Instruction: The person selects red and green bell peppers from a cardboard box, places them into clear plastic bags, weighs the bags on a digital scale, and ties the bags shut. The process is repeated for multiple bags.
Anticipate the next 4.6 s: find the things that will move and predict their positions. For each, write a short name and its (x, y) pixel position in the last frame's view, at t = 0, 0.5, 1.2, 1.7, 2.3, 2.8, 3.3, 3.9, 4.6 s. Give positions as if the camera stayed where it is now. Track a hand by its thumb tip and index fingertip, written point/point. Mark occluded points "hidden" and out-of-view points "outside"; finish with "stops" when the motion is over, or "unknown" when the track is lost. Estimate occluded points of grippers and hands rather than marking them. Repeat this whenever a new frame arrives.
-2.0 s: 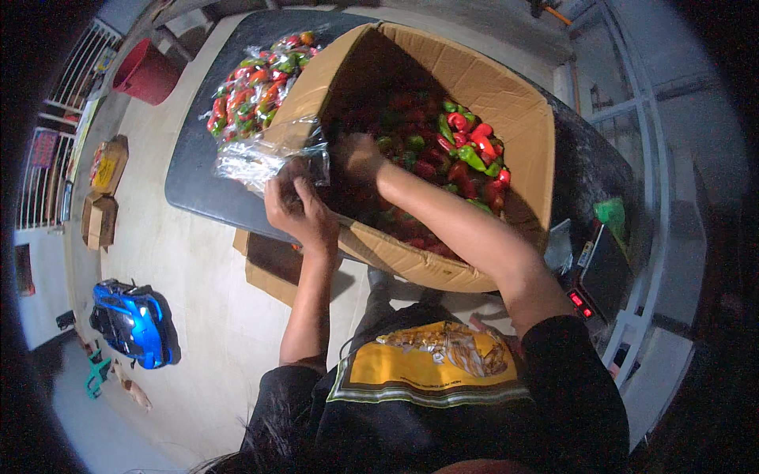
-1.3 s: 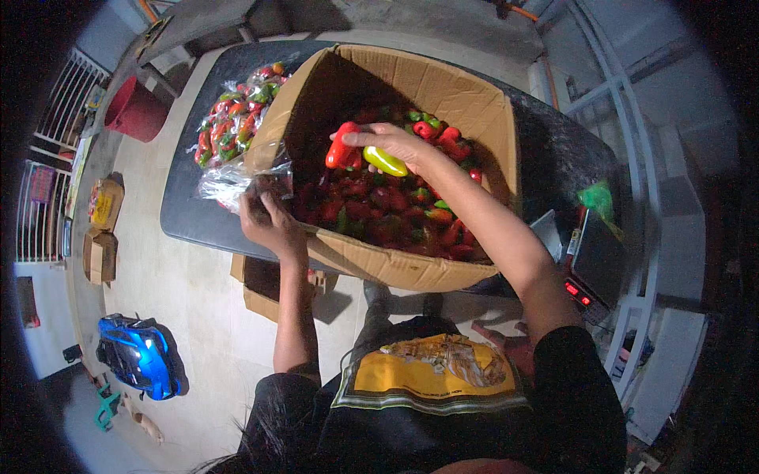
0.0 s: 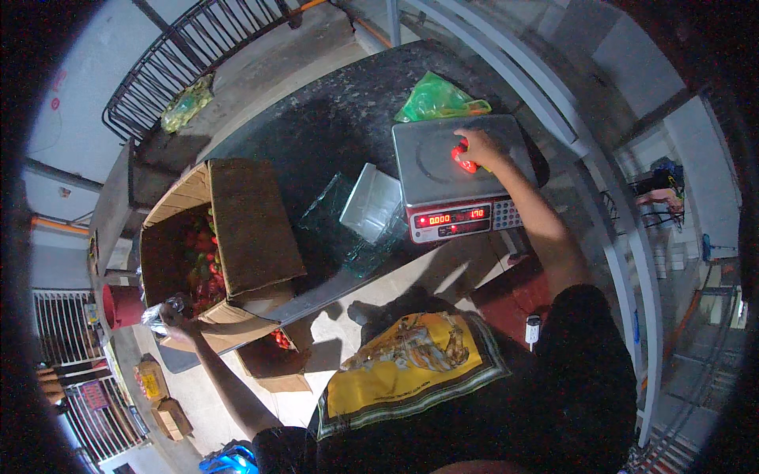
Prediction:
clear plastic bag: (166, 312) (164, 311) (165, 304) (166, 310) (164, 313) (157, 315) stops
yellow-green pepper: (485, 154) (496, 163) (502, 156) stops
short red pepper: (465, 149) (480, 157) stops
left hand: (164, 308)/(162, 306) (165, 302)/(162, 300) (167, 293)/(161, 295) (168, 298)/(164, 297) (165, 307)/(160, 311) (157, 329)/(155, 322) (157, 328)/(159, 324) (158, 326)/(163, 324) (160, 326)/(166, 325)
right hand: (458, 157)/(457, 135) (487, 134)/(496, 130) (524, 141)/(522, 136) (514, 147)/(516, 139) (463, 132)/(458, 127) (203, 189)/(201, 189) (211, 215)/(216, 203) (229, 217)/(233, 207) (243, 252)/(224, 245)

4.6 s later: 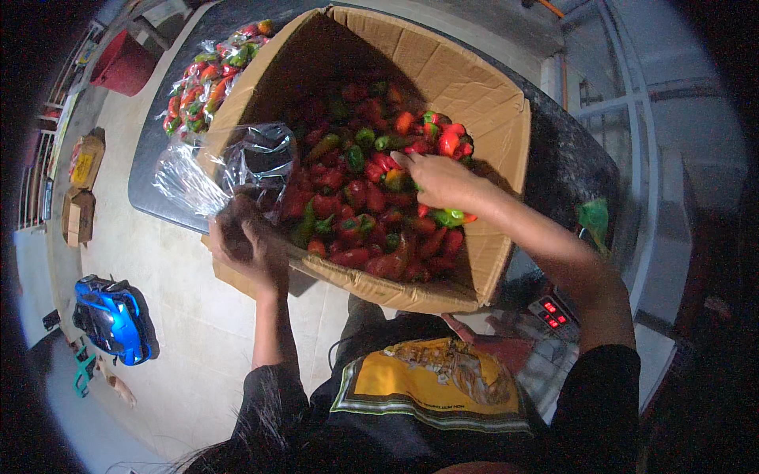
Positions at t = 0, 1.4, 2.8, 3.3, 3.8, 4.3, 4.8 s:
clear plastic bag: (228, 169) (228, 166) (551, 363) (509, 380) (513, 380) (499, 303) (441, 287)
short red pepper: (598, 302) (598, 302) (598, 302) (598, 302) (598, 302) (600, 298) (588, 284)
small tapered red pepper: hidden (430, 104) (591, 267) stops
left hand: (243, 206)/(241, 197) (243, 196)/(248, 196) (557, 362)/(557, 348) (473, 358)/(468, 339) (486, 365)/(502, 344) (492, 305)/(487, 283) (433, 331)/(416, 295)
right hand: (425, 191)/(403, 155) (438, 107)/(431, 109) (552, 372)/(552, 346) (567, 383)/(551, 389) (547, 397)/(535, 392) (589, 299)/(594, 293) (581, 287)/(589, 276)

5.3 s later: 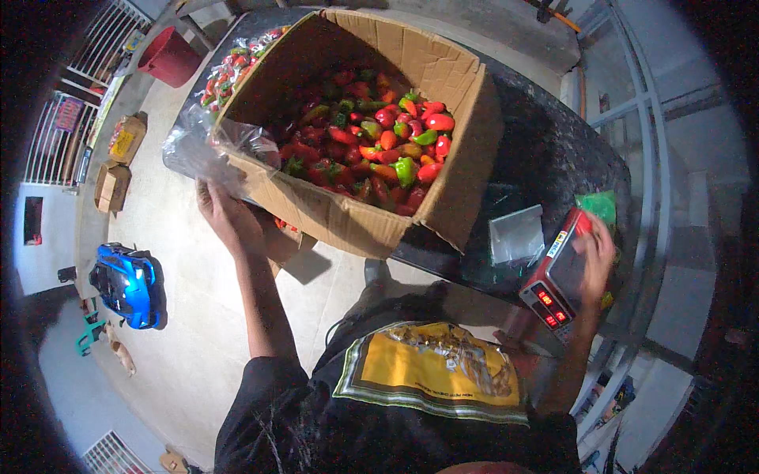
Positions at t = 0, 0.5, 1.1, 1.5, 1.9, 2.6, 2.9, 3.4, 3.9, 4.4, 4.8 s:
clear plastic bag: (218, 152) (255, 137) (258, 147) (268, 145) (249, 132) (500, 246) (512, 287) (515, 282) (508, 285) (518, 278) (533, 273)
yellow-green pepper: (603, 301) (603, 301) (603, 301) (603, 301) (603, 301) (603, 301) (603, 301) (603, 301) (603, 301) (596, 295) (614, 284)
short red pepper: (582, 225) (379, 113) hidden hidden hidden hidden hidden hidden hidden hidden hidden
small green-red pepper: hidden hidden hidden (403, 100) (418, 55) (595, 293) (607, 303) stops
left hand: (213, 175)/(219, 160) (243, 155)/(241, 139) (247, 163)/(248, 152) (249, 167)/(245, 158) (238, 159)/(238, 149) (479, 240)/(480, 206) (502, 278)/(504, 267) (508, 289)/(510, 281) (483, 281)/(495, 272) (506, 284)/(511, 275) (526, 280)/(530, 254)
right hand: (586, 232)/(589, 213) (397, 116)/(384, 112) (377, 101)/(381, 102) (405, 132)/(400, 125) (421, 64)/(419, 59) (590, 295)/(597, 291) (578, 290)/(585, 282) (518, 288)/(519, 283) (521, 316)/(522, 306) (595, 304)/(601, 291) (607, 284)/(616, 281)

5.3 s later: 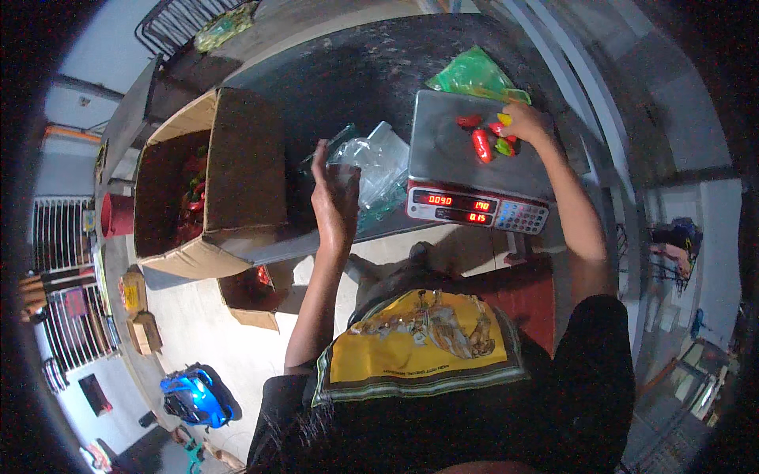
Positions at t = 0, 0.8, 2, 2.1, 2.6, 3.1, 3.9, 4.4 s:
clear plastic bag: (356, 168) (400, 153) (368, 193) (365, 194) (357, 198) (335, 199) (338, 126) (380, 121)
yellow-green pepper: (504, 120) (425, 172) (366, 195) (363, 195) (357, 198) (351, 200) (357, 159) (400, 163)
long red pepper: (482, 146) (482, 146) hidden hidden hidden (325, 205) (331, 149) (366, 165)
plump red pepper: (499, 130) (407, 140) (355, 190) (356, 190) (346, 197) hidden hidden hidden
small tapered red pepper: (468, 121) (468, 121) (465, 117) (441, 133) (382, 192) hidden hidden hidden
left hand: (355, 176)/(324, 146) (403, 192)/(397, 179) (345, 181)/(339, 178) (348, 177)/(342, 174) (374, 213)/(372, 208) (303, 201)/(301, 199) (296, 92)/(305, 80) (337, 39)/(344, 16)
right hand: (503, 134)/(504, 111) (426, 144)/(415, 144) (463, 126)/(468, 112) (436, 143)/(438, 136) (376, 173)/(371, 178) (360, 182)/(362, 176) (328, 71)/(322, 62) (363, 136)/(348, 116)

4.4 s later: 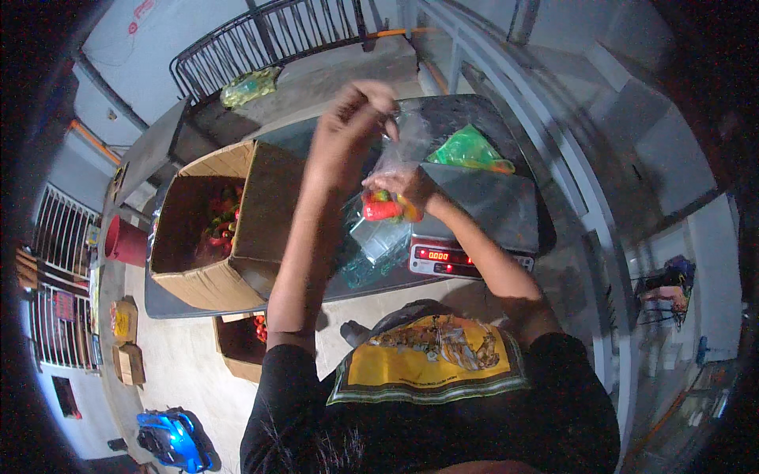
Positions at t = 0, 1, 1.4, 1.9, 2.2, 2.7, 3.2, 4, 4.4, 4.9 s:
clear plastic bag: (395, 175) (393, 184) (384, 187) (374, 217) (343, 272) (281, 333) (280, 349) (264, 345) (313, 362) (332, 342)
yellow-green pepper: (408, 207) (418, 236) hidden hidden hidden hidden hidden hidden hidden hidden
long red pepper: (382, 210) (392, 243) (390, 247) (374, 261) (345, 283) (291, 342) (289, 361) (294, 351) (305, 350) (336, 352)
left hand: (378, 111)/(381, 97) (407, 199)/(419, 221) (403, 213)/(414, 231) (381, 233)/(387, 242) (347, 263)/(352, 262) (293, 330)/(297, 330) (262, 371)/(261, 349) (244, 350)/(252, 301) (291, 380)/(311, 335) (315, 357)/(327, 366)
right hand: (379, 192)/(367, 176) (378, 169)/(374, 177) (424, 90)/(404, 87) (361, 136)/(369, 143) (301, 264)/(274, 249) (278, 325)/(264, 309) (296, 377)/(285, 331) (256, 338)/(252, 313) (254, 345)/(255, 332) (333, 317)/(333, 307)

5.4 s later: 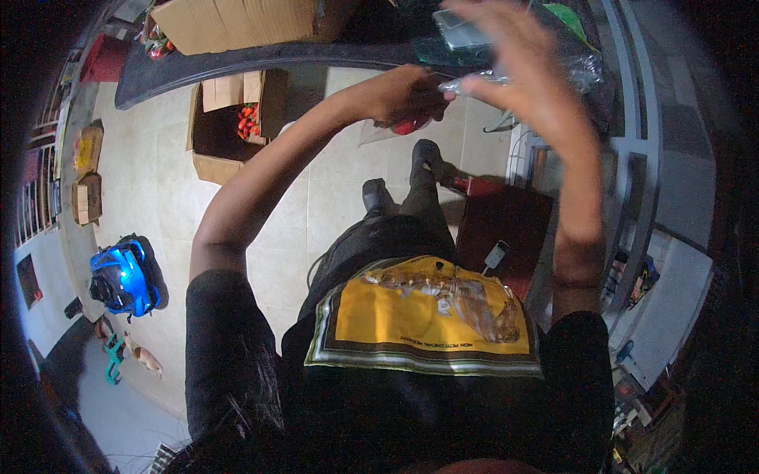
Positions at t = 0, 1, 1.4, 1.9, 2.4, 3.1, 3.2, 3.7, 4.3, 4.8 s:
clear plastic bag: (433, 101) outside (585, 14) outside (593, 15) (574, 4) (594, 7) outside (596, 16) outside
yellow-green pepper: hidden hidden hidden hidden hidden outside outside outside (584, 7) hidden
long red pepper: (408, 123) outside (593, 19) (592, 22) (592, 25) (574, 17) (594, 20) hidden hidden hidden
left hand: (446, 103)/(435, 107) outside unknown
right hand: (490, 45)/(491, 10) (611, 11)/(610, 19) outside outside outside outside outside outside (589, 1)/outside outside

